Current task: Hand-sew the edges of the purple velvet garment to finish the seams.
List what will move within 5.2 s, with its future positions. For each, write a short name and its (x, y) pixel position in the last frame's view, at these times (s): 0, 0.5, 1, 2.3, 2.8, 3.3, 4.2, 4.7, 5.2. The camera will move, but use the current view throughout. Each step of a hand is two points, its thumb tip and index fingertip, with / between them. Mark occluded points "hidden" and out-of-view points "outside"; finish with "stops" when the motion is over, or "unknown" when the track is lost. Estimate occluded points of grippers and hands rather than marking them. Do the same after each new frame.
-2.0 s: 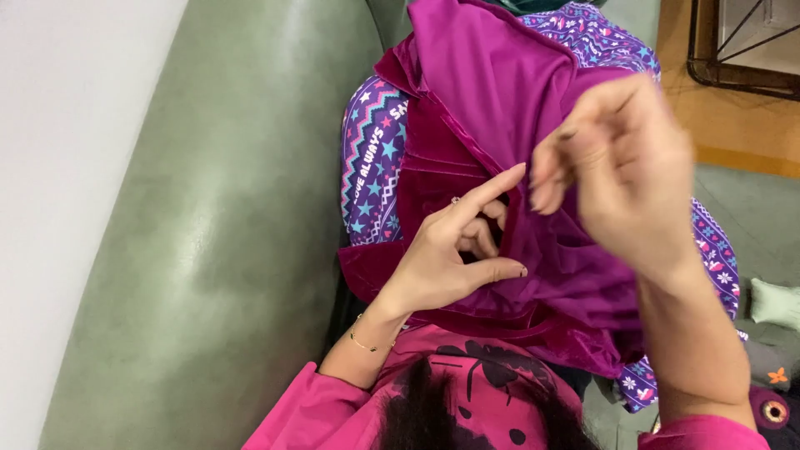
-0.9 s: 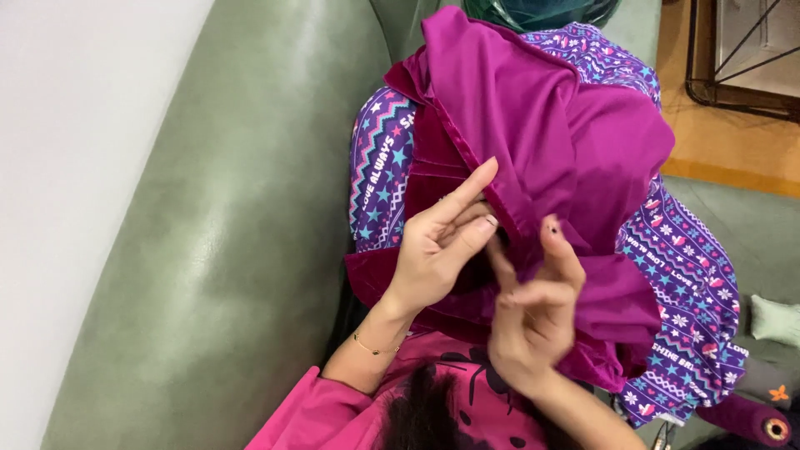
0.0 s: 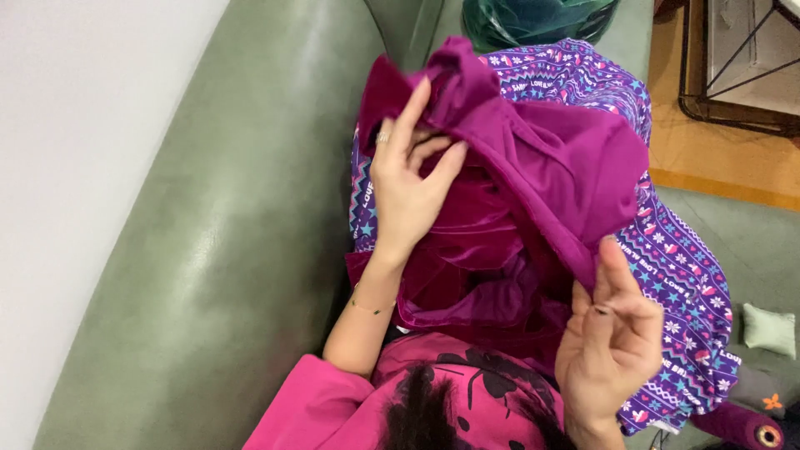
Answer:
sewing needle with thread: (601, 307) (628, 328) (553, 269) (517, 264) stops
left hand: (463, 144)/(423, 85) (523, 249)/(536, 230) (513, 257)/(511, 221) (507, 262)/(507, 223) (503, 264)/(502, 223) (504, 264)/(502, 221) (503, 261)/(501, 224) (503, 265)/(494, 227) (504, 265)/(500, 215)
right hand: (598, 306)/(608, 311) (626, 325)/(631, 327) (563, 268)/(563, 268) (530, 272)/(528, 261) (530, 280)/(523, 267) (540, 276)/(529, 269) (526, 272)/(518, 265) (518, 274)/(518, 263) (521, 262)/(524, 263)

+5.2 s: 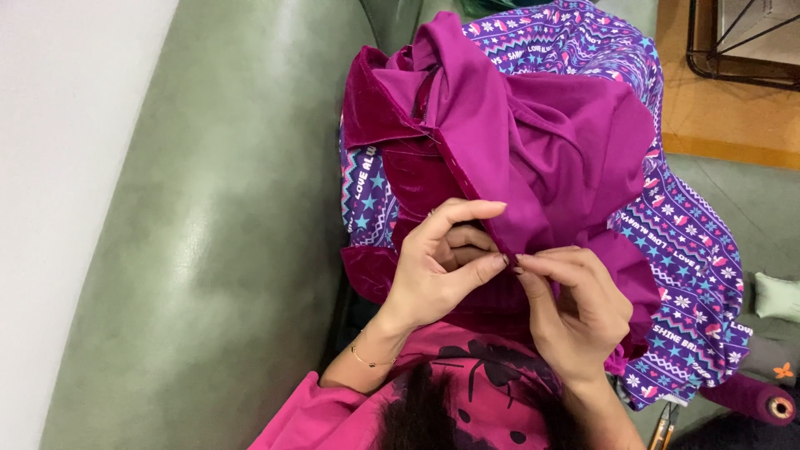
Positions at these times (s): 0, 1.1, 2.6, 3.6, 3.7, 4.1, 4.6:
sewing needle with thread: (514, 261) (500, 254) (497, 256) (488, 244) stops
left hand: (504, 263)/(497, 208) (491, 250)/(486, 215) (492, 255)/(486, 212) (476, 236)/(469, 208) (477, 238)/(468, 209) (476, 240)/(468, 202) (477, 243)/(468, 201)
right hand: (522, 259)/(526, 261) (519, 261)/(511, 255) (509, 256)/(506, 254) (500, 254)/(496, 246) (499, 252)/(496, 246) (501, 252)/(495, 247) (505, 249)/(493, 248)

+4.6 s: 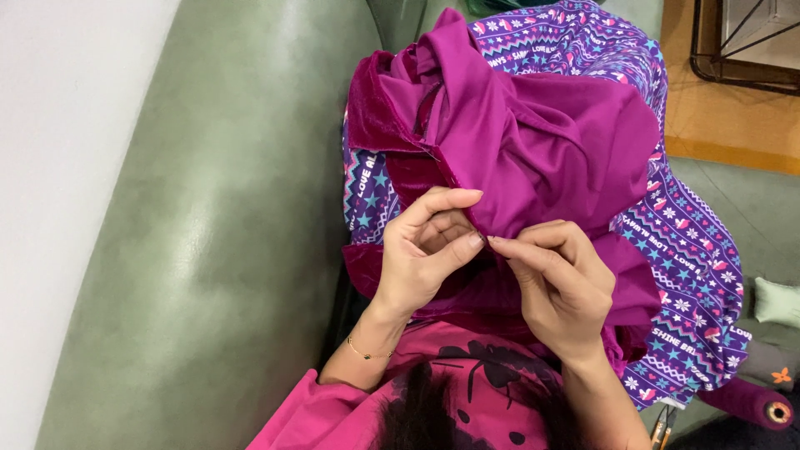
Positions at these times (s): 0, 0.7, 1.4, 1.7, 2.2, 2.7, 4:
sewing needle with thread: (488, 240) (484, 240) (489, 224) (490, 215) (588, 179) (770, 189) (488, 248)
left hand: (481, 237)/(473, 196) (477, 239)/(468, 197) (485, 224)/(489, 195) (489, 230)/(492, 196) (532, 303)/(522, 190) (535, 292)/(518, 191) (474, 243)/(472, 206)
right hand: (510, 243)/(498, 242) (494, 239)/(492, 243) (493, 218)/(504, 211) (494, 214)/(501, 201) (601, 165)/(603, 175) (787, 184)/(742, 183) (500, 254)/(496, 245)

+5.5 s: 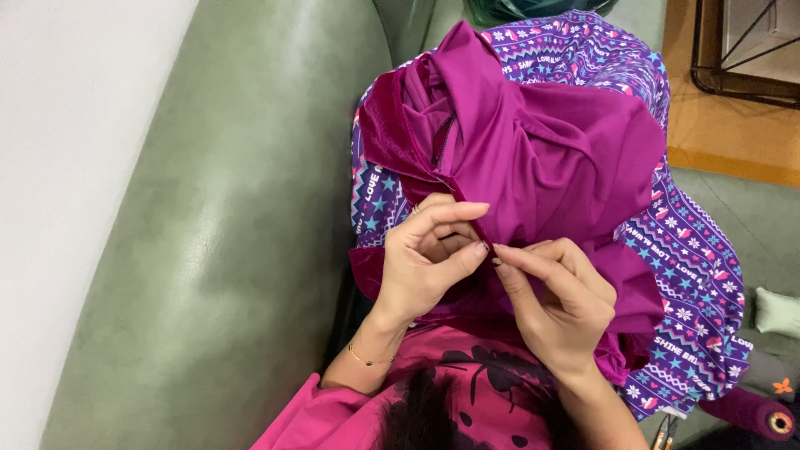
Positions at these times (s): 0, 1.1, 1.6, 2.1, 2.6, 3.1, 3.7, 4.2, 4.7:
left hand: (486, 248)/(480, 207) (473, 236)/(466, 202) (476, 241)/(468, 205) (477, 243)/(469, 203) (476, 247)/(471, 205) (477, 246)/(470, 205) (479, 246)/(470, 192) (470, 235)/(466, 206) (471, 242)/(465, 204)

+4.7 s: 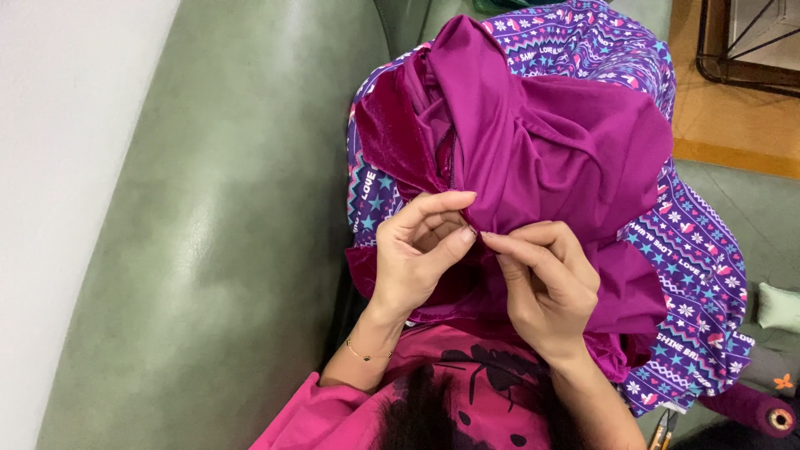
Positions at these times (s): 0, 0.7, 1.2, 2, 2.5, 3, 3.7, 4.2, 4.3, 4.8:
purple velvet garment: (514, 196) (509, 199) (493, 197) (492, 198) (497, 194) stops
sewing needle with thread: (480, 235) (476, 232) (439, 206) (429, 194) (469, 233) (469, 226) (462, 228) stops
left hand: (469, 234)/(464, 195) (469, 233)/(445, 177) (466, 244)/(432, 167) (456, 232)/(456, 211) (462, 231)/(453, 191) (455, 220)/(451, 188) stops
right hand: (501, 240)/(491, 236) (502, 243)/(507, 235) (460, 199)/(439, 205) (462, 204)/(435, 187) (476, 246)/(478, 236) (478, 236)/(478, 223) (472, 240)/(471, 227) (477, 230)/(472, 226) (470, 232)/(469, 227) (469, 226)/(469, 224)

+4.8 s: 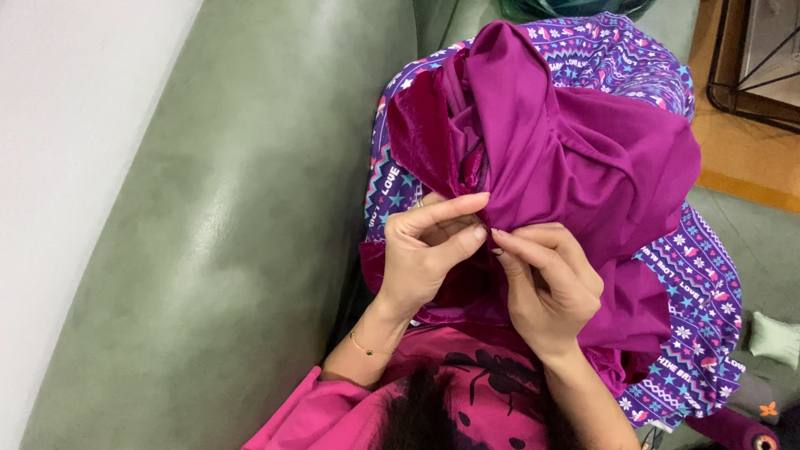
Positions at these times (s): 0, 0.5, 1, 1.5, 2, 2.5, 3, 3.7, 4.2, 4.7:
purple velvet garment: (531, 202) (528, 202) (530, 206) (536, 210) (539, 212) (541, 213) (536, 214) (542, 204) (546, 198) (559, 208)
sewing needle with thread: (491, 236) (487, 225) (498, 202) (542, 117) (589, 6) (510, 26) outside hidden hidden hidden
left hand: (482, 233)/(474, 197) (482, 224)/(481, 188) (492, 219)/(492, 193) (518, 237)/(482, 157) (521, 240)/(481, 152) (515, 219)/(524, 215) (509, 221)/(521, 218) (519, 164)/(489, 100) (493, 122)/(432, 52) (492, 107)/(480, 56)
right hand: (499, 237)/(499, 235) (500, 212)/(497, 223) (504, 198)/(512, 186) (554, 108)/(563, 124) outside/(608, 5) (528, 20)/(533, 20) outside (621, 252)/(640, 197) (602, 240)/(626, 220) (740, 301)/(750, 284)

